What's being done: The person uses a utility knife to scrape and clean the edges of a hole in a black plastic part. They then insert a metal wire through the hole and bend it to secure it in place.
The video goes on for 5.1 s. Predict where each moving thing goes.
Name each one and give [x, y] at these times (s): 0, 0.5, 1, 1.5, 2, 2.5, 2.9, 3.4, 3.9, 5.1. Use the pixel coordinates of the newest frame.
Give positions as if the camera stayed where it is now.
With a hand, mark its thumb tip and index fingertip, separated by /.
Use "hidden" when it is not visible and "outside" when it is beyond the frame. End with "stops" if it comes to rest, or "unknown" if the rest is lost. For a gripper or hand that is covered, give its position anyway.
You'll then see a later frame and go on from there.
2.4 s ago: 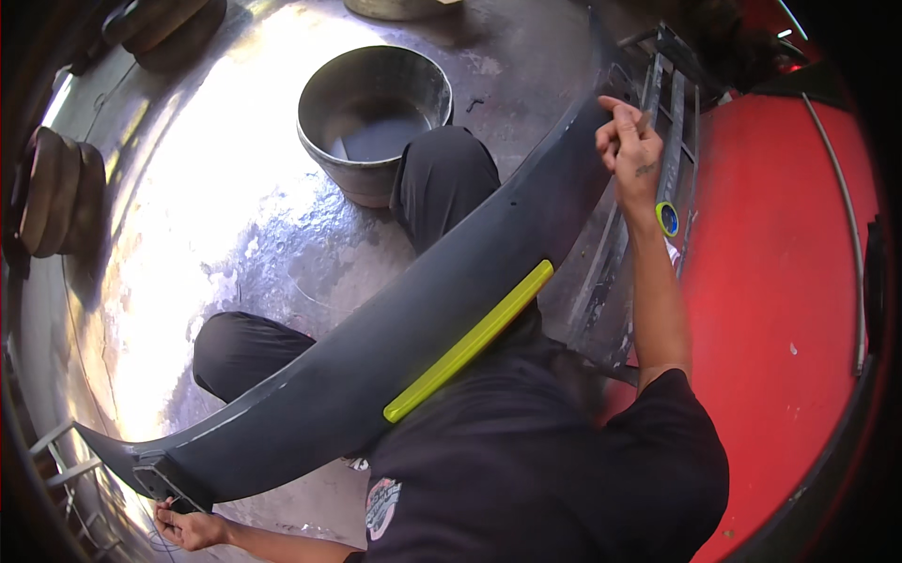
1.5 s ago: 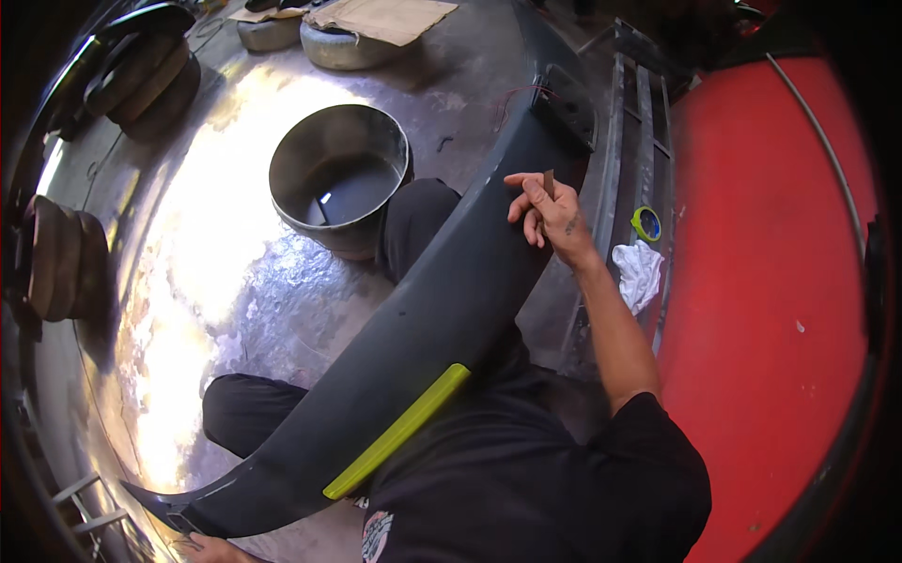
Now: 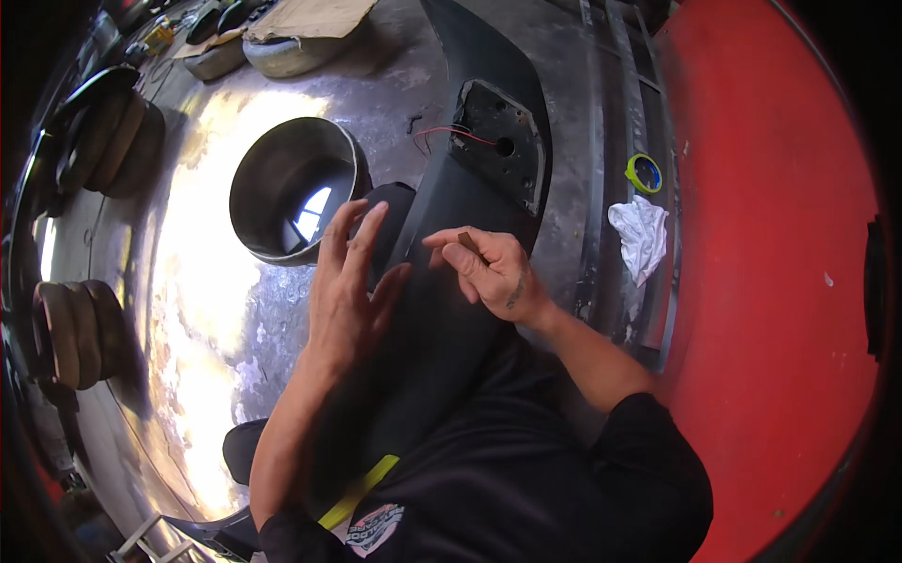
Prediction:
black plastic car spoiler: [416, 338] [450, 310] [450, 321] [451, 314] [450, 312] [447, 317] [448, 320] [450, 324] [448, 326] [446, 331]
utility knife blade: [469, 245] [491, 183] [514, 119] [472, 89] [480, 80] [474, 88] [465, 90] [464, 92] [458, 92] [466, 101]
left hand: [402, 270]/[385, 208] [482, 169]/[468, 153] [489, 181]/[480, 176] [491, 183]/[477, 176] [488, 180]/[459, 152] [488, 182]/[465, 170] [485, 183]/[472, 182] [490, 188]/[474, 188] stops
right hand: [448, 246]/[430, 243] [552, 236]/[530, 223] [535, 132]/[519, 112] [488, 94]/[485, 80] [495, 81]/[492, 73] [487, 91]/[480, 77] [483, 99]/[475, 80] [483, 103]/[477, 88] [479, 100]/[472, 89] [485, 114]/[481, 101]

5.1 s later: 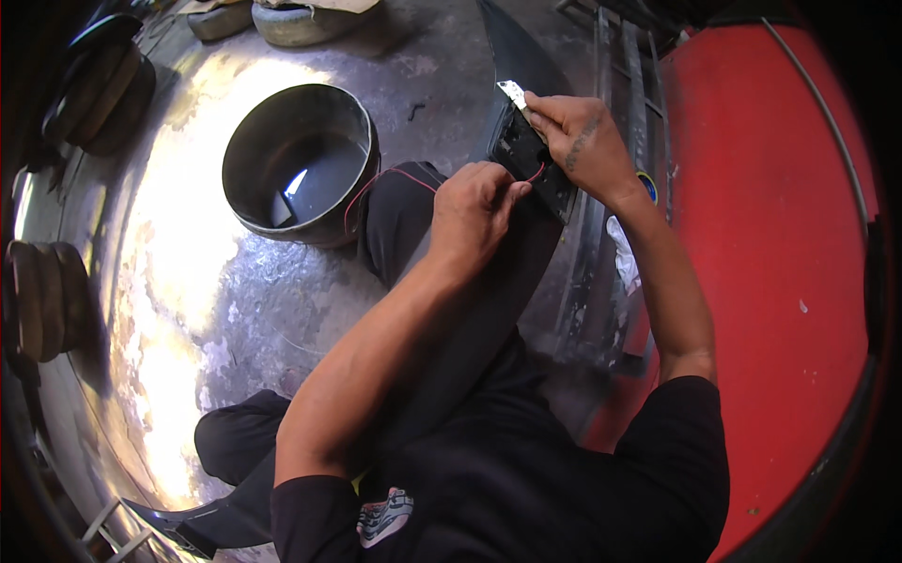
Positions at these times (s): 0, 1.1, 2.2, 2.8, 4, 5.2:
black plastic car spoiler: [465, 324] [461, 324] [466, 333] [459, 338] [459, 339] [459, 347]
utility knife blade: [514, 96] [510, 144] [488, 135] [512, 144] [518, 130] [512, 109]
left hand: [523, 187]/[507, 186] [509, 175]/[506, 175] [518, 199]/[515, 199] [515, 202]/[516, 202] [521, 204]/[523, 205] [521, 208]/[522, 207]
right hand: [533, 112]/[528, 98] [543, 170]/[535, 155] [517, 156]/[526, 156] [528, 159]/[532, 156] [534, 147]/[543, 148] [533, 122]/[541, 121]

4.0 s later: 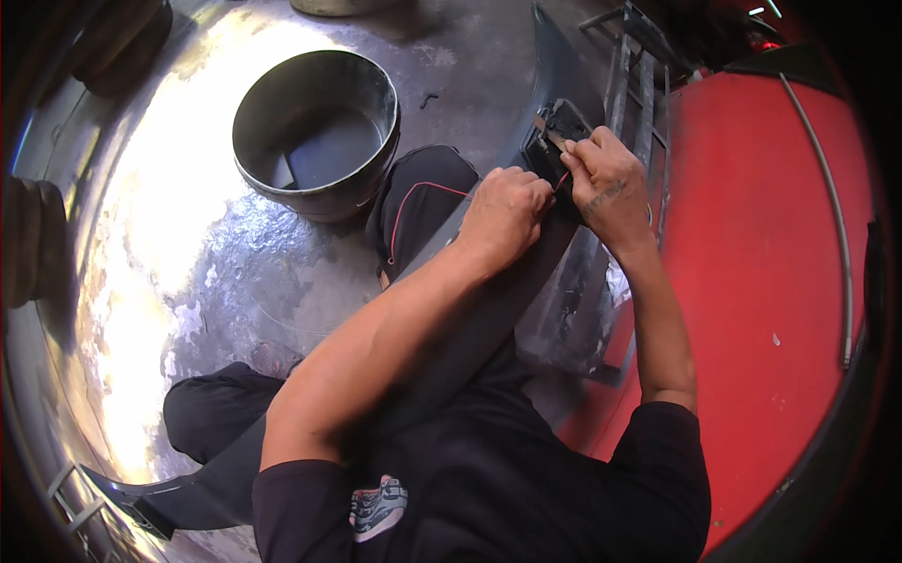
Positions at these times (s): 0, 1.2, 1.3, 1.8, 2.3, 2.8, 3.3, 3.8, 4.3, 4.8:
black plastic car spoiler: [462, 327] [461, 335] [462, 337] [465, 335] [467, 339] [464, 338] [464, 336] [457, 331] [456, 324] [483, 321]
utility knife blade: [552, 134] [549, 113] [551, 95] [547, 110] [556, 117] [553, 116] [625, 75] [577, 113] [681, 137] [640, 286]
left hand: [541, 203]/[542, 204] [540, 207]/[542, 206] [541, 208]/[544, 207] [542, 207]/[543, 206] [545, 206]/[543, 209] [541, 206]/[540, 208] [548, 204]/[539, 209] [550, 203]/[540, 202] [542, 188]/[541, 177] [520, 166]/[526, 141]
right hand: [564, 152]/[572, 154] [566, 129]/[573, 129] [569, 116]/[574, 115] [567, 129]/[574, 132] [572, 132]/[579, 132] [569, 130]/[578, 132] [634, 85]/[629, 71] [555, 107]/[559, 101] [655, 139]/[648, 159] [640, 272]/[632, 278]

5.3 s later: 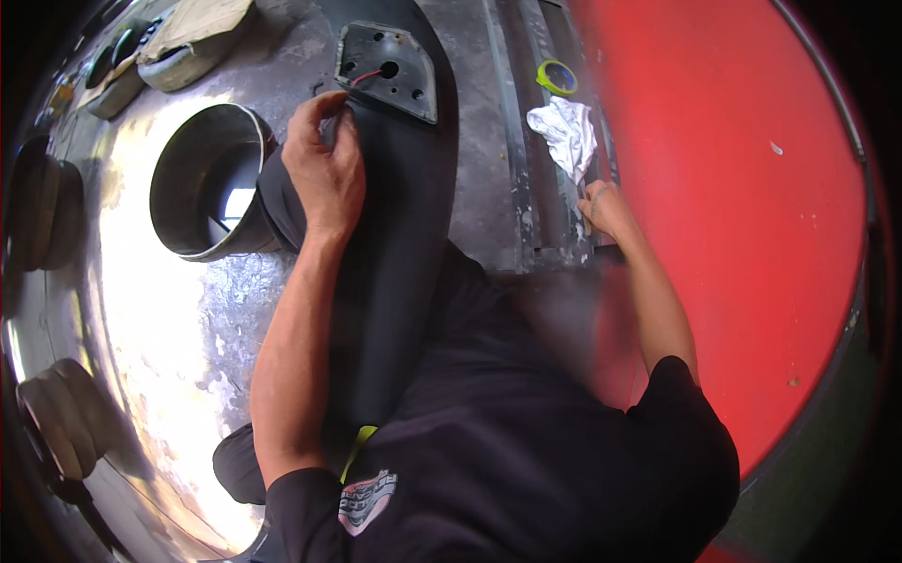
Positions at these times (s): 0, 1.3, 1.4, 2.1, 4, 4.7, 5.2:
black plastic car spoiler: [388, 274] [346, 405] [345, 403] [352, 426] hidden hidden [326, 416]
looped metal wire: [295, 351] [295, 351] [295, 351] [295, 351] [291, 323] hidden hidden
left hand: [344, 111]/[341, 95] [160, 466]/[149, 456] [172, 531]/[162, 524] [265, 353]/[259, 348] [320, 329]/[319, 328] [241, 337]/[239, 331] [143, 424]/[137, 412]
right hand: [582, 201]/[592, 203] [414, 48]/[408, 35] [401, 50]/[394, 34] [360, 48]/[343, 35] unknown

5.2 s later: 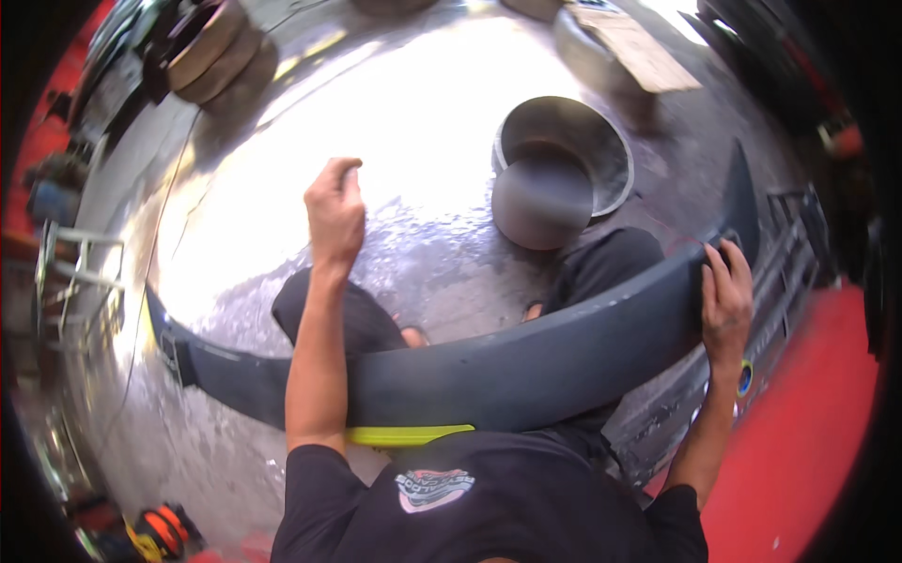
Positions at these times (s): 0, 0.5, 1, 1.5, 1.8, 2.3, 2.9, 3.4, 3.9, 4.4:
black plastic car spoiler: [472, 380] [564, 354] [553, 364] stops
looped metal wire: hidden [776, 290] [765, 320] [772, 277] [755, 296] [748, 307] [720, 338] [733, 389] [767, 379] [765, 385]
left hand: [350, 175]/[357, 163] [679, 248]/[710, 240] [683, 318]/[721, 305] [642, 409]/[662, 402] [658, 413]/[684, 405] [717, 414]/[757, 368] [673, 352]/[676, 348] [675, 265]/[680, 274] [672, 264]/[668, 267] [671, 269]/[665, 264]
right hand: [712, 267]/[715, 246] [709, 302]/[714, 264] [751, 330]/[747, 301] [772, 291]/[763, 276] [684, 299]/[672, 288] [661, 325]/[657, 305] [767, 397]/[764, 384] [783, 417]/[796, 395] [772, 386]/[755, 342] [763, 386]/[744, 344]

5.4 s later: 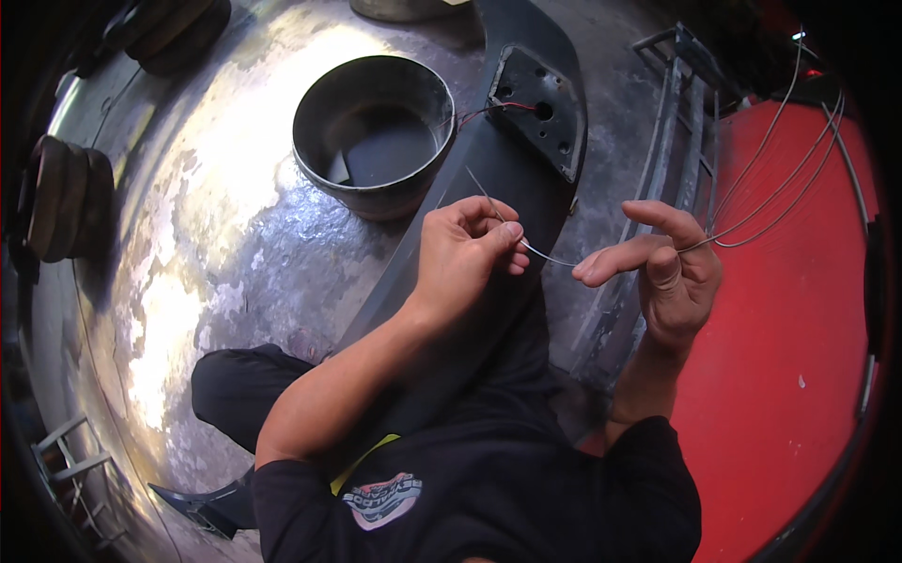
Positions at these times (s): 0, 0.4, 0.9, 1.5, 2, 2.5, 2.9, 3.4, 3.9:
black plastic car spoiler: [430, 363] [430, 363] [430, 363] [430, 363] [437, 345] stops
looped metal wire: [691, 248] [694, 226] [687, 202] [648, 155] [683, 112] [668, 64] [644, 126] [624, 124] [612, 131]
left hand: [519, 225]/[518, 222] [524, 224]/[523, 217] [527, 228]/[526, 224] [532, 236]/[531, 239] [499, 210]/[481, 170] [487, 225]/[498, 171] stops
right hand: [673, 255]/[627, 192] [676, 238]/[627, 174] [659, 223]/[621, 213] [637, 169]/[600, 167] [685, 117]/[645, 111] [689, 57]/[661, 43] [675, 108]/[665, 101] [658, 111]/[654, 105] [645, 123]/[641, 114]

